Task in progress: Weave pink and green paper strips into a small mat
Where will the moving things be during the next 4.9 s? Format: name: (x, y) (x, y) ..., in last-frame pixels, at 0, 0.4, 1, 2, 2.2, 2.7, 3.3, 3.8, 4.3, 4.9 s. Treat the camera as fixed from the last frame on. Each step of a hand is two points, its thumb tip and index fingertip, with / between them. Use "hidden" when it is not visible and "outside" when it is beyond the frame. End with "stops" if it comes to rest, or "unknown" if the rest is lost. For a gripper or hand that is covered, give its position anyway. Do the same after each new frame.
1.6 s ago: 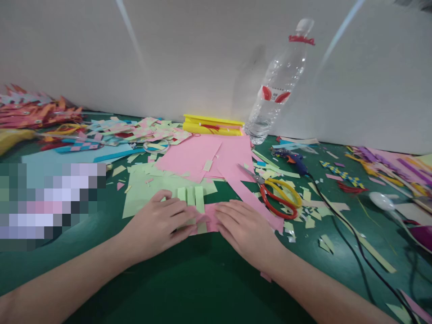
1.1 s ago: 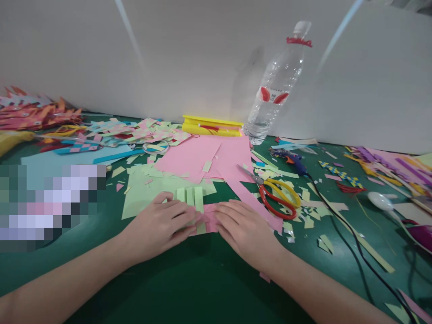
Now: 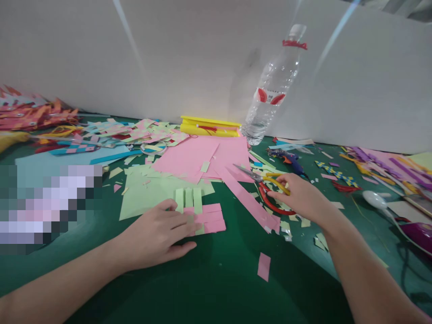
red and yellow scissors: (267, 185) (248, 194) (245, 205) (241, 202) (242, 201) (242, 200) (242, 195) (244, 192) (263, 181) (267, 182)
left hand: (195, 236)/(202, 230) (194, 240)/(204, 231) (195, 240)/(206, 232) (195, 242)/(206, 232) (196, 242)/(205, 233) (195, 242)/(206, 233) (194, 242)/(205, 232) (192, 241)/(205, 230) (194, 239)/(205, 228) (176, 200)/(176, 188)
right hand: (268, 190)/(275, 184) (253, 204)/(249, 187) (251, 211)/(239, 198) (249, 209)/(237, 197) (249, 207)/(237, 196) (247, 206)/(237, 194) (248, 200)/(237, 190) (249, 198)/(242, 185) (261, 182)/(269, 182) (267, 182)/(275, 177)

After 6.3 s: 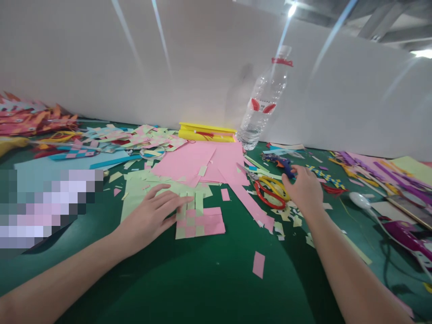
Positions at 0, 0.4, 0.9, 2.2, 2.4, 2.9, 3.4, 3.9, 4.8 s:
blue hot glue gun: (281, 163) (282, 163) (280, 153) (200, 183) (198, 183) (197, 182) (196, 181) (197, 178) (285, 160)
left hand: (179, 209)/(194, 201) (180, 216)/(186, 219) (181, 231)/(178, 237) (180, 241)/(181, 245) (179, 242)/(182, 244) (180, 243)/(182, 245) (180, 242)/(181, 245) (181, 242)/(181, 244) (181, 236)/(180, 241)
right hand: (285, 175)/(290, 167) (287, 169)/(290, 167) (287, 165)/(292, 158) (220, 194)/(220, 179) (220, 194)/(219, 179) (221, 191)/(218, 179) (218, 193)/(218, 178) (217, 193)/(221, 175) (285, 165)/(299, 165)

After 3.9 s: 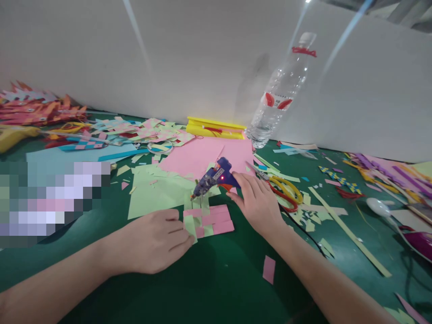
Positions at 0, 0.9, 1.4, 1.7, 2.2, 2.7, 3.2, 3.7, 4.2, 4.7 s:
red and yellow scissors: (281, 190) (281, 190) (281, 190) (275, 185) (277, 187) (260, 198) (250, 207) stops
blue hot glue gun: (215, 176) (303, 160) (306, 167) stops
left hand: (190, 242)/(190, 243) (190, 236)/(188, 240) (179, 196)/(182, 186) (197, 236)/(197, 232) (198, 237)/(196, 232) (180, 199)/(180, 201) (179, 201)/(183, 203) (182, 201)/(183, 204) (185, 201)/(185, 203) (190, 214)/(185, 203)
right hand: (228, 192)/(232, 174) (298, 165)/(312, 166) (286, 170)/(294, 164) (270, 185)/(280, 182) (276, 187)/(279, 181) (257, 203)/(252, 189) (251, 211)/(242, 198) stops

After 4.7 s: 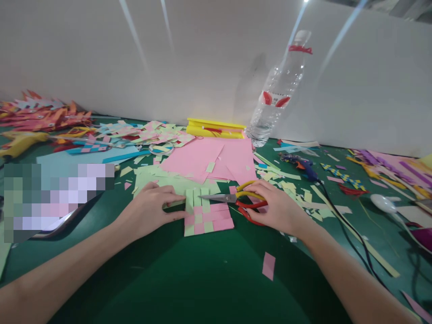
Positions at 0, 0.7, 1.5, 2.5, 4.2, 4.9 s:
red and yellow scissors: (243, 200) (235, 207) (234, 204) (235, 191) (232, 201) (231, 192)
left hand: (190, 212)/(185, 201) (192, 217)/(185, 203) (191, 229)/(180, 241) (188, 231)/(187, 237) (188, 232)/(196, 234) (189, 230)/(191, 233)
right hand: (249, 209)/(240, 197) (243, 217)/(232, 201) (240, 212)/(231, 201) (240, 199)/(231, 187) (240, 208)/(228, 197) (235, 198)/(229, 189)

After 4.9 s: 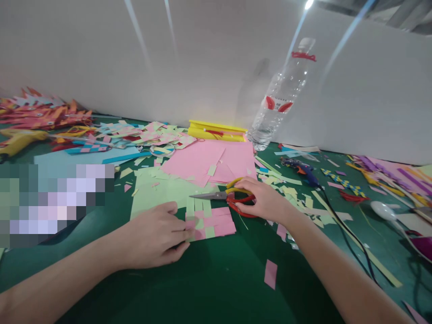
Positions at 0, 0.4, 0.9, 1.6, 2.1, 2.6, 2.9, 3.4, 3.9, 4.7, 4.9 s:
pink and green woven paper mat: (207, 218) (207, 218) (207, 218) (208, 218) (210, 215) (199, 199) (196, 213) (196, 213) (196, 213) (204, 214) (205, 215)
red and yellow scissors: (233, 196) (233, 208) (235, 198) (269, 177) (270, 177) (272, 177) (272, 176) (259, 186) (261, 192) stops
left hand: (191, 236)/(193, 239) (190, 237)/(195, 241) (190, 237)/(192, 241) (193, 242)/(195, 228) (195, 234)/(203, 228) (168, 195)/(174, 200) (171, 186)/(176, 186) (182, 204)/(183, 200) (181, 205)/(181, 208) (184, 215)/(191, 209) (184, 215)/(195, 206)
right hand: (237, 203)/(231, 193) (244, 214)/(231, 204) (239, 206)/(231, 195) (262, 180)/(269, 172) (263, 180)/(270, 171) (265, 179)/(272, 170) (266, 179)/(272, 170) (257, 189)/(263, 180) (287, 173)/(292, 168) (298, 171)/(315, 172) (300, 170)/(318, 169)

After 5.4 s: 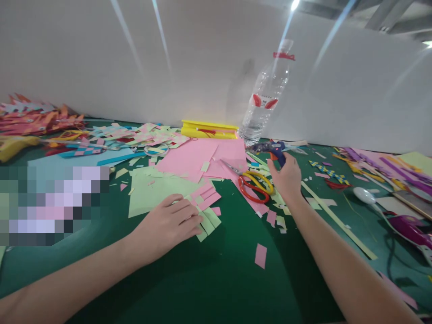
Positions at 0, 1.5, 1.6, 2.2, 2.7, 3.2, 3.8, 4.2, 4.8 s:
blue hot glue gun: (270, 149) (257, 161) (256, 161) (256, 159) (241, 163) (216, 177) (214, 177) stops
left hand: (202, 224)/(200, 222) (208, 227)/(210, 225) (208, 227)/(211, 225) (203, 220)/(207, 219) (187, 188)/(185, 190) stops
right hand: (269, 160)/(280, 153) (258, 171)/(267, 161) (258, 171)/(267, 160) (258, 170)/(267, 160) (249, 176)/(257, 160) (237, 190)/(235, 172) (239, 189)/(232, 172) (238, 191)/(231, 175) (238, 193)/(233, 176)

